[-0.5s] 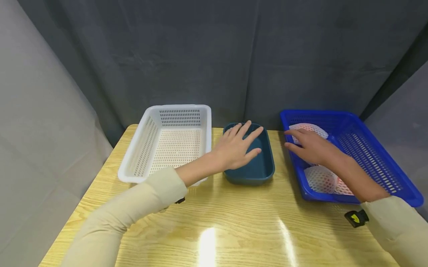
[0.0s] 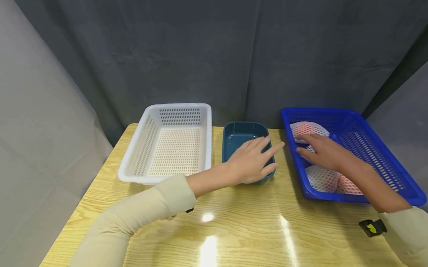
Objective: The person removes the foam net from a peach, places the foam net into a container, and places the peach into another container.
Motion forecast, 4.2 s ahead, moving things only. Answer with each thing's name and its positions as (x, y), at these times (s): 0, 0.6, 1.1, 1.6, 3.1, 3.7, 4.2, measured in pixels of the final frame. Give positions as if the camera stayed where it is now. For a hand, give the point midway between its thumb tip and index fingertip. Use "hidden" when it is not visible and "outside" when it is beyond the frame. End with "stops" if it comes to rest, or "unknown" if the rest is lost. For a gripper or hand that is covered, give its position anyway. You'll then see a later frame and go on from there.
left hand: (285, 153) (300, 168) (311, 179) (319, 183) (320, 187) stops
right hand: (299, 143) (306, 156) (310, 165) (311, 171) unknown

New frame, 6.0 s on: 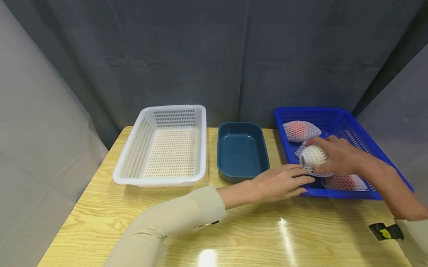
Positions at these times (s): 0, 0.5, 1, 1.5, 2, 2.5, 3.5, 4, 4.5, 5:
pale yellow-pink peach: (316, 157) (311, 156) (296, 156) (279, 161) (263, 171) (252, 181) (245, 197) (244, 197) (246, 198) (247, 202)
white foam net: (316, 159) (311, 158) (296, 158) (278, 163) (262, 173) (251, 183) (244, 197) (243, 198) (246, 199) (247, 203)
left hand: (313, 184) (304, 173) (289, 170) (270, 170) (259, 175) (251, 186) (246, 198) (244, 199) stops
right hand: (311, 157) (306, 156) (294, 156) (277, 161) (262, 169) (251, 179) (245, 196) (243, 196) (245, 196) (247, 197)

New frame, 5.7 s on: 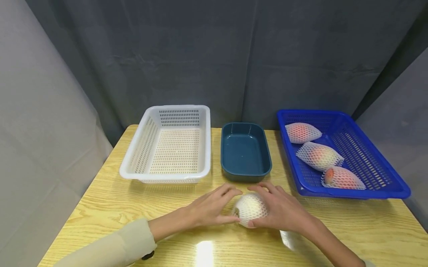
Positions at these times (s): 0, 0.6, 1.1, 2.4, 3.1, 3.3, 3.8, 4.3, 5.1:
pale yellow-pink peach: (252, 209) (254, 212) (255, 212) (253, 214) (251, 213) (252, 208) (256, 191) (260, 174) (254, 166)
white foam net: (252, 210) (255, 213) (255, 213) (253, 214) (250, 214) (251, 209) (255, 192) (259, 175) (254, 167)
left hand: (247, 204) (238, 205) (223, 203) (231, 205) (237, 195) (236, 190) (235, 182) (236, 168) (246, 169)
right hand: (253, 203) (262, 209) (277, 209) (254, 212) (251, 212) (252, 206) (258, 189) (262, 174) (256, 165)

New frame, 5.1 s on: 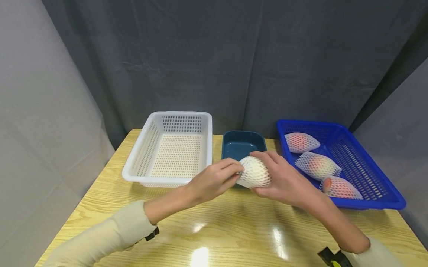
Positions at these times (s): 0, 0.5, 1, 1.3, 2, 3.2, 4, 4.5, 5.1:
pale yellow-pink peach: (255, 171) (253, 169) (251, 170) (249, 171) (243, 171) (220, 161) (213, 161) (210, 160) (207, 159)
white foam net: (254, 172) (252, 171) (250, 170) (249, 171) (246, 171) (247, 160) (242, 160) (241, 163) (241, 169)
left hand: (247, 174) (251, 173) (251, 172) (251, 173) (245, 172) (226, 163) (218, 163) (215, 162) (213, 161)
right hand: (256, 171) (255, 168) (254, 169) (253, 170) (250, 170) (255, 155) (254, 158) (253, 162) (251, 169)

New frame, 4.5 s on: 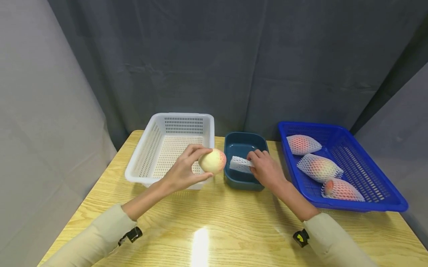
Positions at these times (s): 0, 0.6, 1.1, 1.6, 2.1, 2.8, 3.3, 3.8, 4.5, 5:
pale yellow-pink peach: (213, 161) (210, 160) (206, 158) (201, 157) (195, 157) (192, 157) (191, 157) (190, 158) (189, 159) (188, 161)
white foam net: (243, 165) (243, 171) (240, 173) (240, 173) (239, 173) (249, 173) stops
left hand: (218, 163) (216, 162) (212, 160) (207, 159) (202, 158) (200, 157) (198, 156) (198, 156) (197, 158) (196, 160)
right hand: (255, 163) (253, 171) (248, 174) (247, 174) (241, 167) (222, 167) (216, 172) (210, 175) stops

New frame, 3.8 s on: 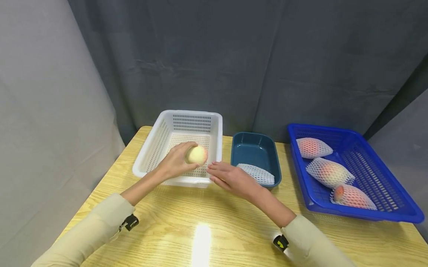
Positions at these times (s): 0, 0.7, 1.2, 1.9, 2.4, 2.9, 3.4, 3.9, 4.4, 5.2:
pale yellow-pink peach: (197, 156) (196, 157) (195, 159) (194, 164) (194, 165) (195, 167) (195, 169) stops
left hand: (205, 155) (204, 157) (203, 158) (202, 163) (204, 164) (204, 164) (204, 167) (202, 167) (202, 163) (209, 153)

